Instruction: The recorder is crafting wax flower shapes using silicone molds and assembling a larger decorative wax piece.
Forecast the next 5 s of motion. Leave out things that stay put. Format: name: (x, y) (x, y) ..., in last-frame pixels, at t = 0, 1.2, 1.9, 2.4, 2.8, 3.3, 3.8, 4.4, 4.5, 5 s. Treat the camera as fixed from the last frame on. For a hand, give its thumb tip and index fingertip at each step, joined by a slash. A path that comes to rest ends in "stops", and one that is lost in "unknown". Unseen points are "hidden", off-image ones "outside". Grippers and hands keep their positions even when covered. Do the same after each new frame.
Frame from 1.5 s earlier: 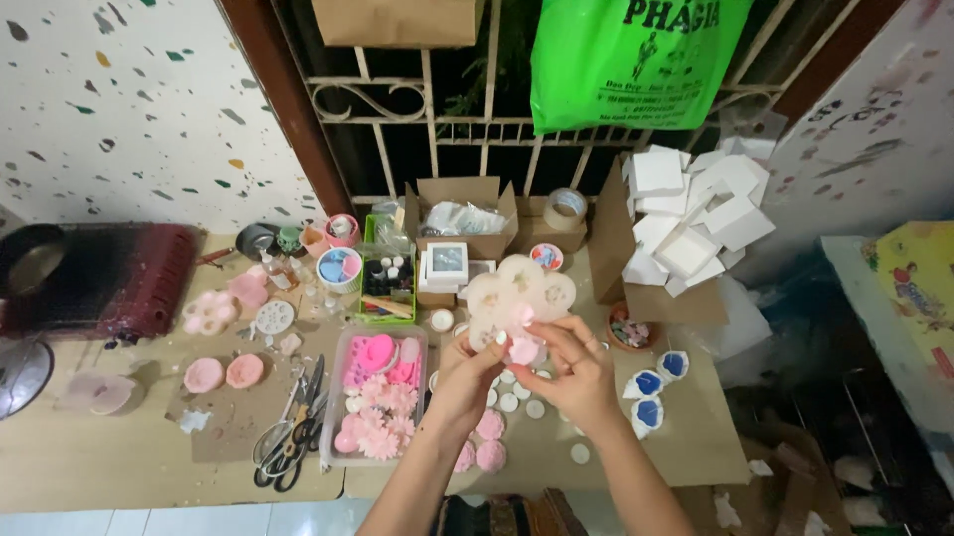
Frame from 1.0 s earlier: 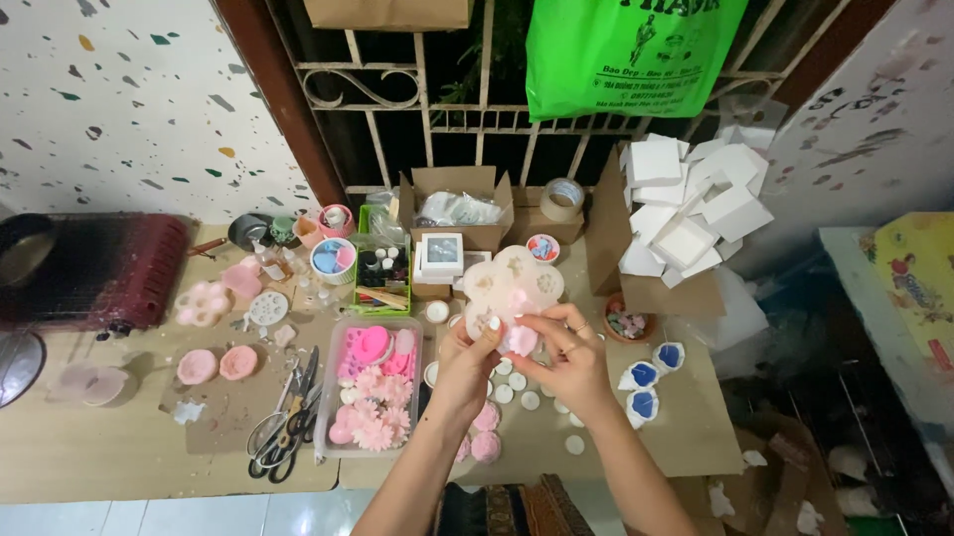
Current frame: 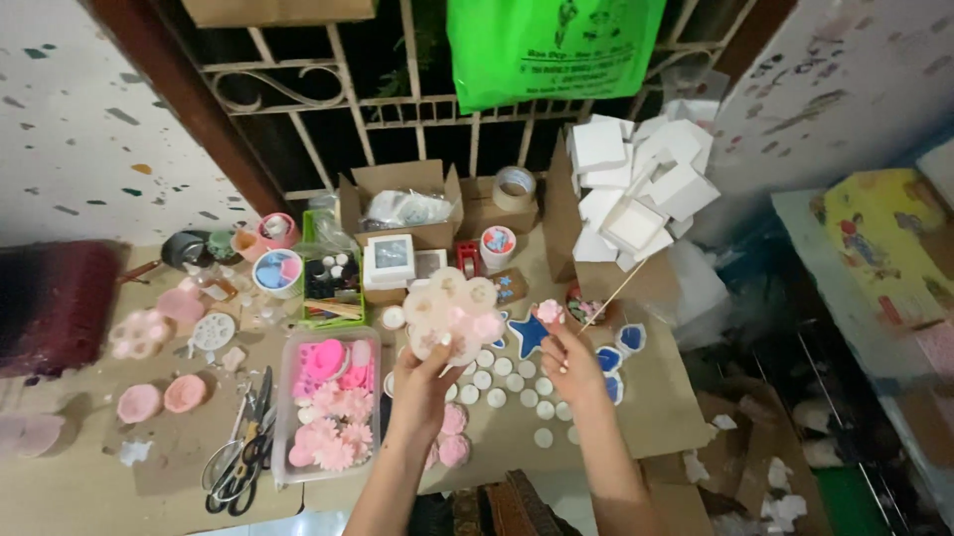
translucent flower-shaped silicone mold: (452, 317) (459, 324) (427, 325) (427, 326) (417, 319) (423, 363) (447, 386) (441, 382) (441, 378) (449, 360)
long wooden skewer: (611, 298) (587, 297) (529, 278) (475, 285) (474, 288) (518, 264) (445, 258) (413, 283) (413, 281) (537, 229)
small pink wax daisy: (486, 326) (492, 344) (452, 368) (453, 369) (443, 357) (467, 352) (454, 340) (452, 338) (452, 335) (441, 318)
tiny pink wax blossom: (455, 317) (461, 324) (428, 328) (429, 329) (416, 320) (426, 361) (442, 385) (438, 383) (437, 380) (446, 362)
left hand: (444, 345)/(444, 332) (443, 354)/(446, 334) (433, 354)/(424, 321) (436, 358)/(421, 318) (426, 348)/(416, 318) (295, 365)/(404, 323) (439, 363)/(438, 347) (436, 363)/(432, 347) (436, 363)/(434, 346) (430, 337)/(431, 326)
right hand: (556, 324)/(551, 322) (549, 342)/(538, 351) (482, 362)/(476, 368) (475, 361)/(465, 371) (475, 358)/(461, 362) (477, 350)/(474, 348) (471, 343)/(475, 334) (468, 336)/(461, 332) (467, 334)/(459, 332) (501, 278)/(483, 272)

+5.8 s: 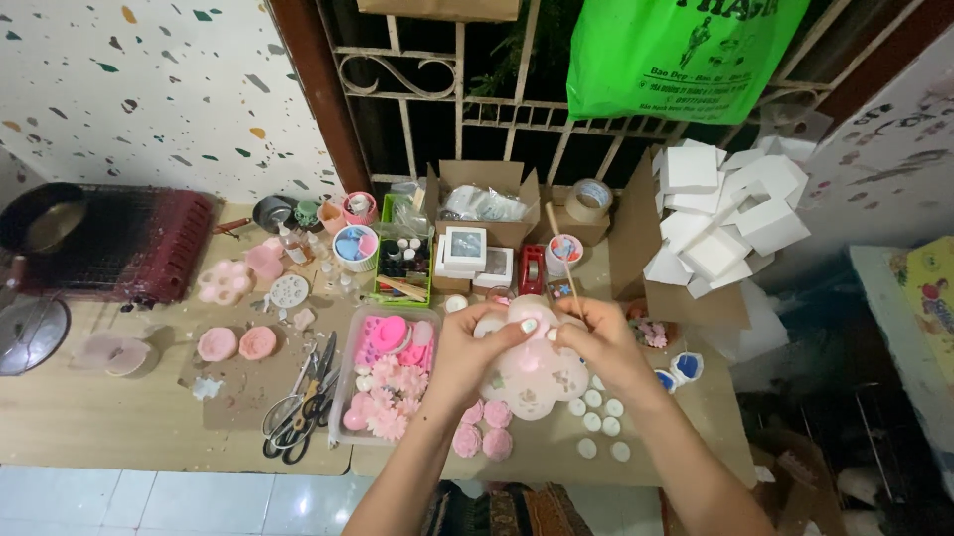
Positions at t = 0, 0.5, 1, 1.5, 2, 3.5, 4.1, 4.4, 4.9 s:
translucent flower-shaped silicone mold: (531, 359) (525, 356) (532, 334) (552, 325) (553, 305) (547, 303) (543, 308) stops
long wooden skewer: (563, 256) (535, 271) (683, 266) (624, 243) (671, 264) (733, 417) (664, 456) (623, 466) (657, 460)
small pink wax daisy: (532, 323) (524, 318) (500, 304) (514, 331) (546, 349) (546, 354) (545, 357) (550, 362) (550, 363)
tiny pink wax blossom: (529, 362) (522, 358) (527, 332) (553, 327) (555, 311) (550, 317) stops
left hand: (526, 328)/(525, 319) (519, 325)/(516, 322) (492, 312)/(502, 307) (524, 342)/(530, 320) (533, 342)/(531, 318) (551, 367)/(551, 326) (547, 369)/(550, 338) (556, 370)/(553, 333) (555, 374)/(554, 337)
right hand: (555, 333)/(546, 322) (544, 338)/(537, 320) (598, 330)/(589, 319) (592, 308)/(591, 277) (551, 332)/(562, 305) (596, 366)/(616, 360) (578, 375)/(593, 380) (573, 381)/(588, 390) (588, 375)/(611, 385)

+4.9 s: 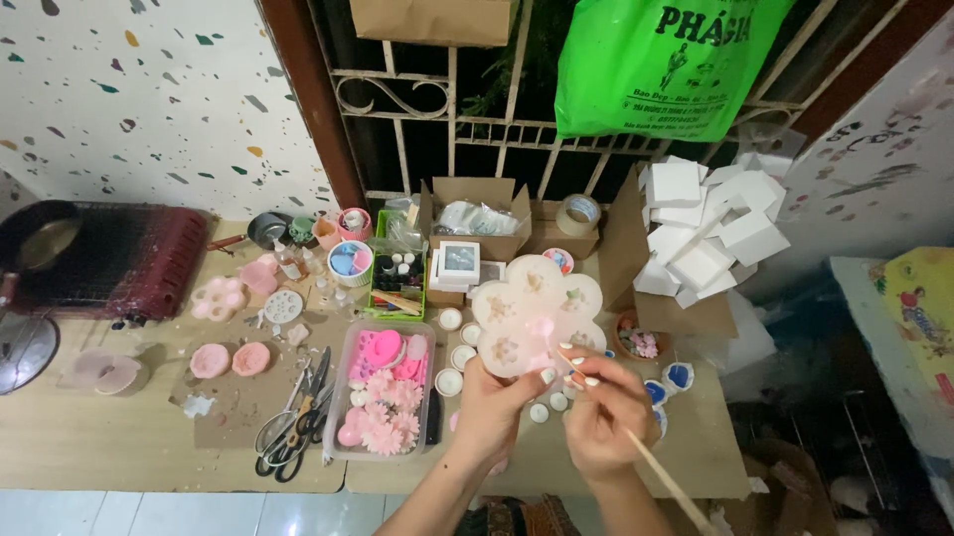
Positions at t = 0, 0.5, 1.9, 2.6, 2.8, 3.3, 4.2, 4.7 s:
translucent flower-shaped silicone mold: (537, 317) (532, 315) (553, 320) (561, 327) (560, 326) (557, 327) (563, 332) (555, 310)
long wooden skewer: (644, 454) (683, 452) (745, 432) (653, 461) (650, 460) (729, 395) (681, 453) (644, 287)
tiny pink wax blossom: (541, 326) (537, 323) (559, 332) (567, 339) (566, 337) (565, 337) (561, 327) (559, 322)
left hand: (546, 375)/(545, 339) (541, 374)/(537, 330) (550, 387)/(550, 349) (553, 398)/(559, 370) (552, 398)/(558, 370) (547, 389)/(554, 351) (550, 397)/(559, 361) (535, 347)/(530, 309)
right hand: (577, 374)/(599, 382) (590, 392)/(616, 389) (609, 388)/(628, 382) (573, 381)/(599, 390) (574, 378)/(602, 390) (595, 371)/(613, 366) (568, 374)/(582, 375) (564, 356)/(582, 321)

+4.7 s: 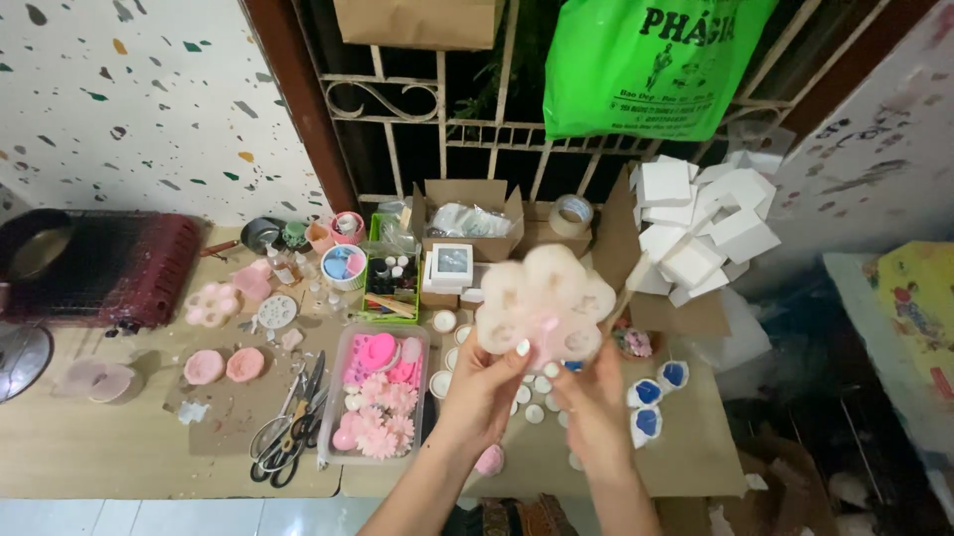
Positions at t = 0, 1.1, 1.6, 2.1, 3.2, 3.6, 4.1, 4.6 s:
translucent flower-shaped silicone mold: (544, 311) (544, 319) (546, 316) (548, 321) (530, 315) (521, 302) stops
long wooden skewer: (632, 286) (654, 256) (656, 256) (656, 294) (592, 333) (569, 348) (597, 312) (604, 323)
small pink wax daisy: (538, 359) (530, 368) (533, 372) (526, 363) (519, 371) (520, 345) stops
tiny pink wax blossom: (549, 323) (549, 326) (552, 325) (551, 325) (533, 310) (527, 305) (519, 298) (517, 296)
left hand: (524, 348)/(520, 311) (513, 342)/(520, 331) (513, 344)/(524, 335) (507, 333)/(519, 325) (514, 340)/(516, 321) (503, 330)/(501, 313) (498, 335)/(512, 326) (495, 333)/(509, 322)
right hand: (554, 357)/(572, 321) (558, 355)/(554, 328) (567, 356)/(561, 319) (551, 373)/(559, 330) (538, 383)/(521, 358) (541, 365)/(562, 339) (532, 360)/(534, 343) (534, 366)/(532, 348)

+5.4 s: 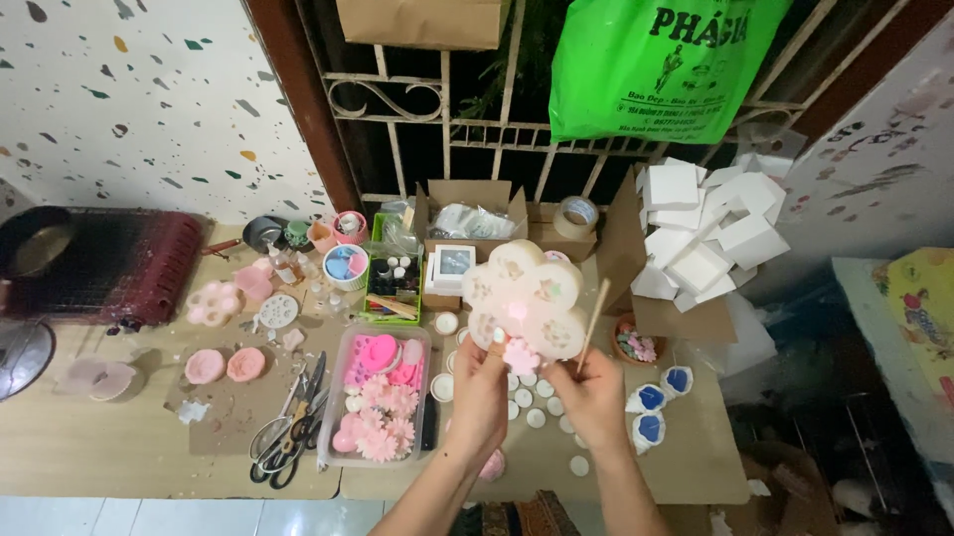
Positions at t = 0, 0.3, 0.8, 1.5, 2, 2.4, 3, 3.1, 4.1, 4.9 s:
translucent flower-shaped silicone mold: (523, 304) (519, 305) (544, 320) (559, 327) (560, 329) (564, 333) (550, 335) (543, 336) (526, 357) (537, 361)
long wooden skewer: (592, 326) (565, 338) (519, 360) (550, 373) (546, 385) (552, 399) (672, 307) (673, 314) hidden (609, 294)
small pink wax daisy: (520, 356) (515, 354) (533, 370) (557, 374) (564, 379) (565, 381) (630, 337) (625, 338) hidden hidden
tiny pink wax blossom: (517, 310) (516, 308) (547, 324) (565, 333) (564, 335) (569, 339) (553, 333) (546, 334) (529, 356) (538, 363)
left hand: (501, 334)/(511, 316) (499, 331)/(501, 317) (514, 340)/(512, 317) (538, 348)/(536, 334) (545, 354)/(538, 345) (544, 352)/(542, 343) (534, 357)/(526, 338) (527, 357)/(520, 335) (506, 375)/(501, 355) (531, 367)/(528, 345)
right hand: (547, 363)/(548, 354) (538, 367)/(587, 346) (534, 387)/(537, 349) (557, 391)/(563, 355) (567, 392)/(569, 359) (572, 397)/(571, 365) (645, 347)/(613, 328) (643, 353)/(621, 341) (628, 358)/(637, 363) (550, 372)/(547, 351)

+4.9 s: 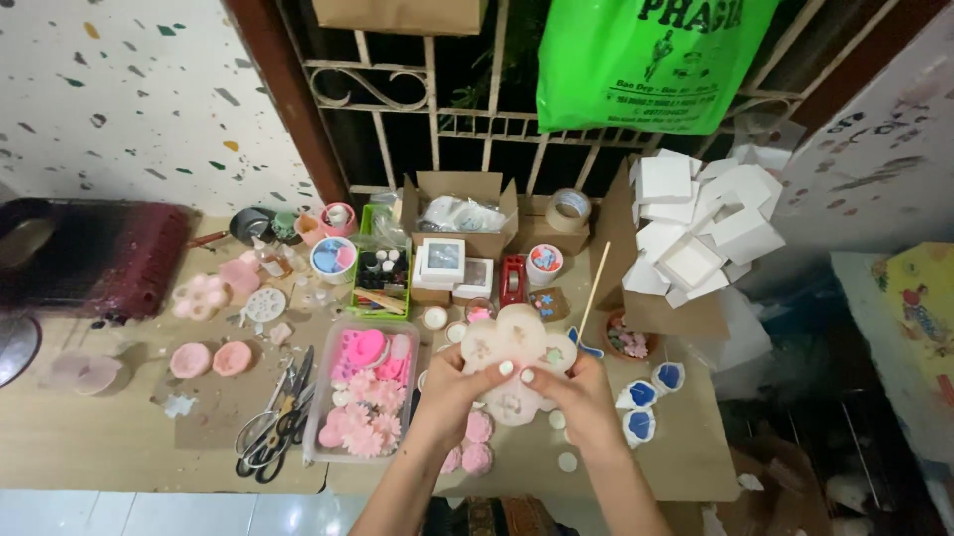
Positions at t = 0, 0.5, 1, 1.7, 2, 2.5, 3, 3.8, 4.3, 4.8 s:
translucent flower-shaped silicone mold: (516, 363) (507, 362) (510, 348) (514, 349) (515, 358) (513, 346) (513, 373) (481, 380) (482, 397) (506, 406)
long wooden skewer: (592, 295) (578, 279) (569, 268) (619, 278) (611, 285) (641, 300) (619, 312) (453, 438) (462, 435) hidden
tiny pink wax blossom: (517, 366) (510, 366) (513, 351) (510, 352) (513, 361) (513, 354) (515, 385) (479, 387) (490, 399) (511, 400)
left hand: (508, 371)/(507, 348) (483, 355)/(497, 333) (481, 315)/(487, 315) (497, 337)/(497, 305) (494, 344)/(505, 317) (511, 357)/(509, 336) (496, 390)/(505, 360) (464, 372)/(477, 360) (463, 375)/(487, 369) (483, 378)/(500, 375)
right hand: (529, 375)/(528, 352) (542, 369)/(528, 337) (521, 356)/(519, 335) (534, 348)/(532, 322) (547, 352)/(529, 328) (552, 361)/(555, 333) (538, 378)/(535, 340) (499, 395)/(487, 367) (510, 415)/(485, 390) (524, 412)/(507, 387)

